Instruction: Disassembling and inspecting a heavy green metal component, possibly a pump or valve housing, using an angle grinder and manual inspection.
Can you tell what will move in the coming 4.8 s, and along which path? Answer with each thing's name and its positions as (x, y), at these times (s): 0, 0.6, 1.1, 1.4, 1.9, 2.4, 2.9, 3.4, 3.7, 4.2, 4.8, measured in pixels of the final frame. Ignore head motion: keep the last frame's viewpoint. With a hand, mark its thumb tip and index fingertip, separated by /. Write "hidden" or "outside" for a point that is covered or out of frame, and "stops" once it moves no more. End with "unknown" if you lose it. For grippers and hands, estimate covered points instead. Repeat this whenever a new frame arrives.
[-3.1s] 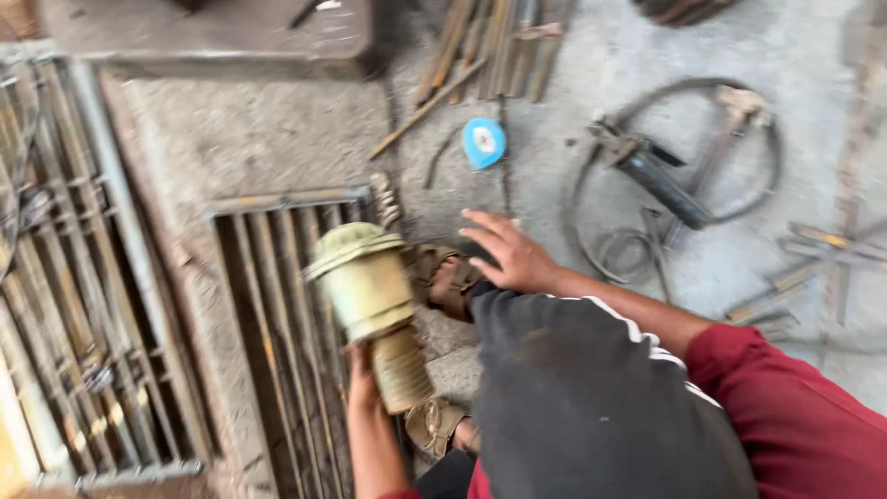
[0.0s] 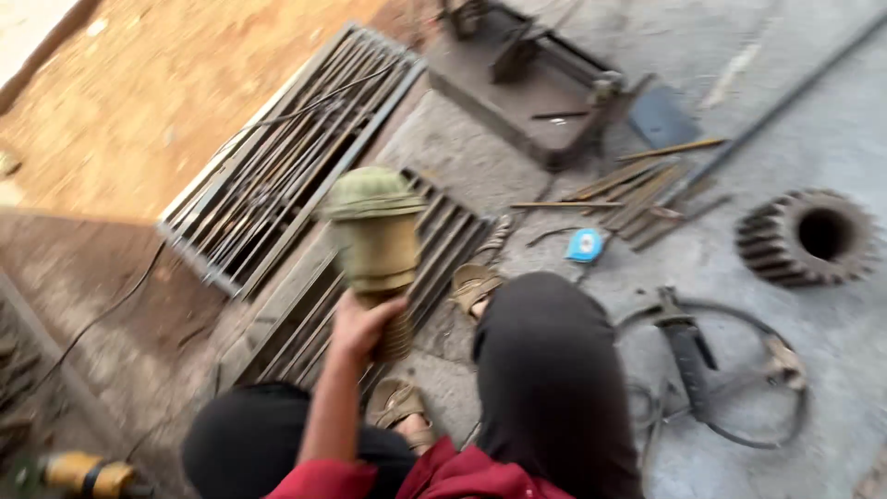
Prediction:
green metal valve housing: (377, 252) (455, 272) (461, 277) (462, 277) (461, 277) (461, 276) (462, 278) (462, 274) (462, 271) (464, 273) (469, 277)
pale green slotted strainer cap: (370, 191) (463, 235) (470, 238) (470, 237) (469, 240) (468, 238) (468, 241) (468, 236) (468, 234) (473, 237) (479, 241)
left hand: (398, 322)/(384, 296) (465, 310)/(439, 304) (471, 312)/(442, 307) (472, 313)/(441, 306) (471, 317)/(437, 307) stops

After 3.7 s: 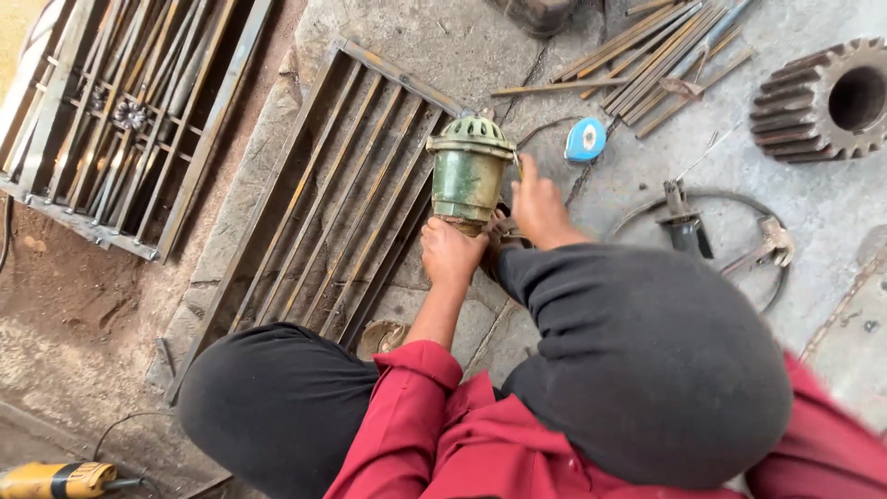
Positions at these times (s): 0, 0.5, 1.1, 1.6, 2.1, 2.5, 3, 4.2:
green metal valve housing: (466, 183) (469, 189) (475, 192) (477, 193) (473, 194) (488, 196) stops
pale green slotted strainer cap: (471, 132) (480, 139) (487, 143) (489, 145) (483, 145) (498, 144) stops
yellow-handled screwdriver: (526, 161) (526, 164) (519, 162) (525, 166) (514, 183) (530, 144) (536, 157) hidden
left hand: (483, 237)/(438, 230) (488, 238)/(441, 234) (488, 244)/(441, 234) (487, 247)/(442, 233) (492, 242)/(442, 235) (503, 255)/(455, 233) (501, 255)/(457, 239) (500, 245)/(461, 234)
right hand: (514, 188)/(524, 157) (532, 179)/(530, 136) (537, 167)/(526, 135) (539, 177)/(530, 140) (515, 196)/(524, 161) (533, 163)/(536, 127) (544, 161)/(545, 127) (525, 138)/(519, 120)

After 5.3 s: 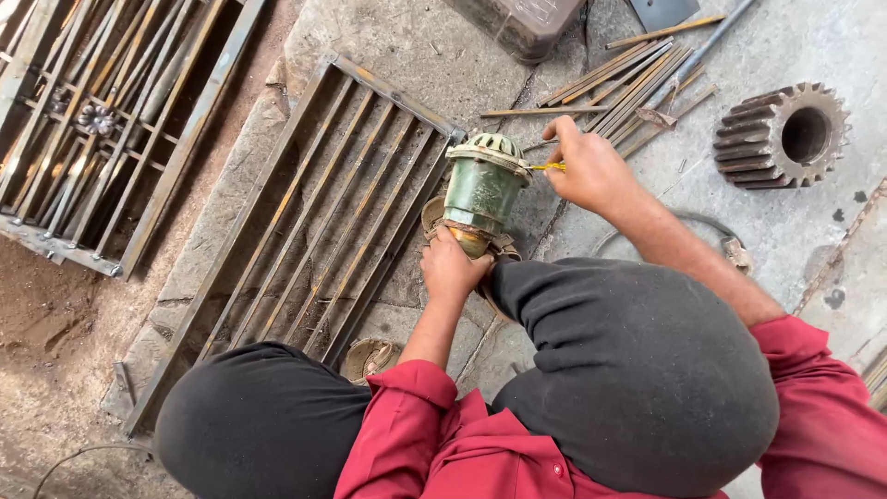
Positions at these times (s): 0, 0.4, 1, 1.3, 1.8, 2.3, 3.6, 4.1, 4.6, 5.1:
pale green slotted strainer cap: (489, 147) (491, 148) (491, 148) (492, 149) (496, 148) (488, 147) (508, 152) (507, 155) (476, 146) (486, 144)
yellow-handled screwdriver: (547, 166) (540, 160) (538, 164) (543, 161) hidden hidden (565, 185) (550, 180) (535, 164) (521, 148)
right hand: (552, 170)/(553, 137) (545, 164)/(547, 131) (543, 167)/(546, 135) (546, 164)/(550, 131) (529, 158)/(513, 127) (488, 203)/(443, 191) (562, 194)/(566, 163) (564, 197)/(553, 158) (513, 168)/(508, 150) (526, 158)/(514, 127)

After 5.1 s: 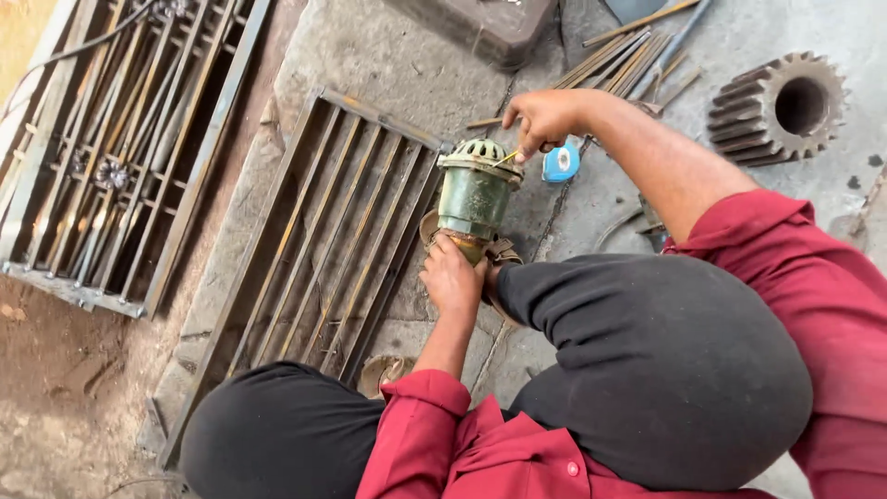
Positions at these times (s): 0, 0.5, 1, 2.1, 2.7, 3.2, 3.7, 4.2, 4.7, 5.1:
green metal valve housing: (471, 201) (475, 199) (477, 200) (497, 223) (500, 228) (489, 233) (468, 228) (492, 238) (497, 250) (483, 238)
pale green slotted strainer cap: (481, 152) (481, 149) (483, 138) (542, 156) (569, 150) (570, 149) (588, 148) (535, 140) (547, 132) (623, 155)
yellow-handled screwdriver: (511, 154) (506, 144) (500, 133) (594, 243) stops
green ring: hidden hidden hidden hidden hidden (510, 220) (480, 177) (514, 208) (524, 226) (491, 218)
black rubber flap gasket with red disc: hidden hidden hidden hidden hidden (514, 221) (515, 219) (515, 217) (524, 233) (493, 224)
left hand: (486, 262)/(434, 235) (487, 260)/(437, 236) (488, 260)/(437, 235) (487, 274)/(463, 230) (481, 278)/(464, 227) (474, 280)/(464, 234) (453, 292)/(478, 275) (482, 300)/(473, 255) (476, 302)/(468, 249) (487, 295)/(469, 250)
right hand: (519, 162)/(505, 132) (499, 140)/(476, 105) (507, 150)/(497, 105) (538, 197)/(535, 110) (566, 205)/(544, 111) (573, 204)/(547, 94) (607, 183)/(571, 89) (604, 144)/(566, 111) (545, 138)/(574, 89) (609, 160)/(651, 117)

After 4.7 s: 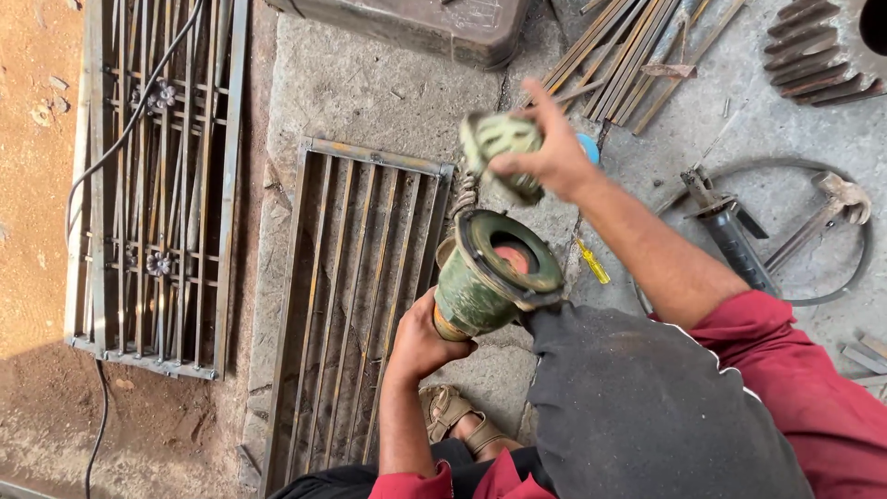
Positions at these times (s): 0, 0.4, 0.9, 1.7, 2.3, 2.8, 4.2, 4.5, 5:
green metal valve housing: (485, 284) (467, 275) (451, 240) (397, 269) (415, 278) (416, 272) (419, 254) (421, 253) (428, 254)
pale green slotted strainer cap: (503, 152) (597, 151) (584, 251) (609, 212) (618, 181) stops
green ring: (510, 249) (474, 248) (456, 155) stops
black rubber flap gasket with red disc: (510, 259) (475, 257) (449, 256) (404, 255) (426, 264) (415, 268) (442, 225) (447, 226) (462, 229)
left hand: (472, 345)/(455, 289) (482, 335)/(457, 290) (459, 301)/(463, 290) (440, 306)/(389, 268) (426, 295)/(381, 274) (432, 297)/(386, 271) (411, 298)/(378, 266) stops
right hand: (501, 160)/(531, 81) (582, 162)/(632, 86) (574, 246)/(603, 201) (585, 237)/(642, 170) (470, 279)/(451, 254) (448, 259)/(436, 249) (453, 253)/(443, 231) (459, 241)/(450, 233) (469, 224)/(468, 235)

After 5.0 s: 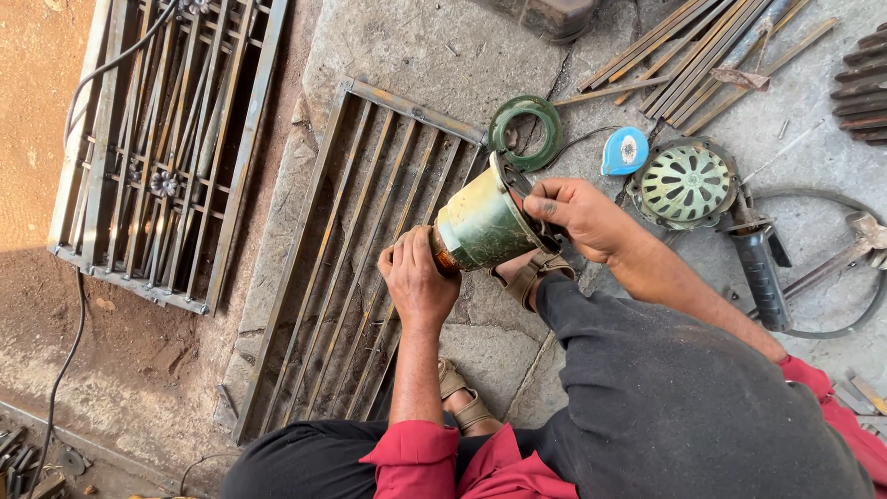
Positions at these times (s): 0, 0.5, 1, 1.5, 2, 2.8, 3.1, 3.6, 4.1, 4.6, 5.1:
green metal valve housing: (481, 222) (486, 222) (485, 230) (486, 236) (485, 241) (487, 236) (491, 233) (473, 223) (490, 235) (495, 244) (484, 239)
black rubber flap gasket with red disc: (524, 202) (530, 206) (533, 221) (546, 216) (525, 228) (529, 221) (539, 215) (563, 182) (534, 211) (527, 229) (509, 221)
left hand: (445, 258)/(426, 225) (441, 255)/(424, 226) (440, 252)/(427, 231) (446, 255)/(428, 235) (474, 273)/(440, 235) (478, 274)/(441, 228) (466, 260)/(435, 226) (453, 271)/(419, 229) (479, 284)/(458, 237) (482, 291)/(464, 241) (480, 298)/(474, 249)
right hand: (533, 199)/(527, 210) (530, 194)/(516, 202) (531, 197)/(511, 214) (560, 176)/(554, 193) (532, 189)/(517, 157) (510, 171)/(511, 154) (509, 150)/(528, 152) (567, 131)/(584, 130) (554, 160)/(560, 148) (552, 181)/(539, 152) (561, 174)/(562, 137)

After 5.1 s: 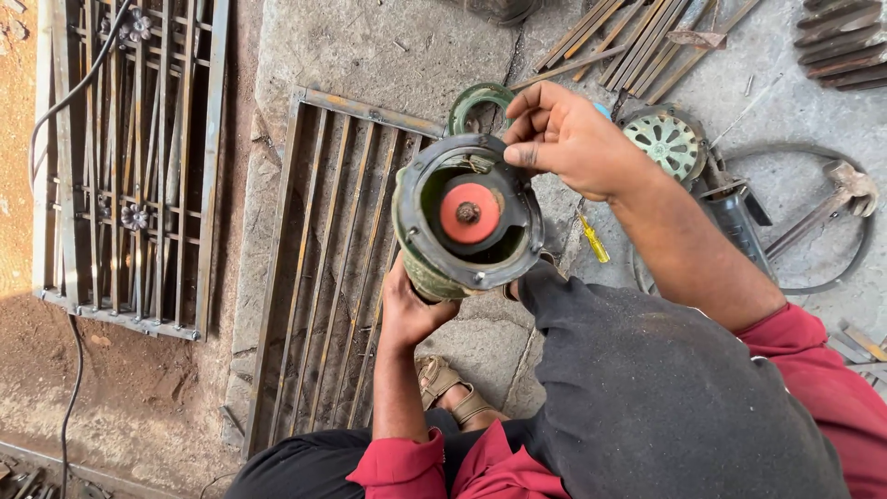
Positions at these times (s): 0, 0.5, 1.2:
green metal valve housing: (450, 233) (467, 245) (435, 216)
black rubber flap gasket with red disc: (470, 212) (490, 229) (476, 158)
left hand: (454, 293)/(441, 245) (470, 285)/(439, 235) (433, 274)/(400, 230)
right hand: (514, 157)/(510, 118) (526, 177)/(515, 125) (514, 176)/(523, 143)

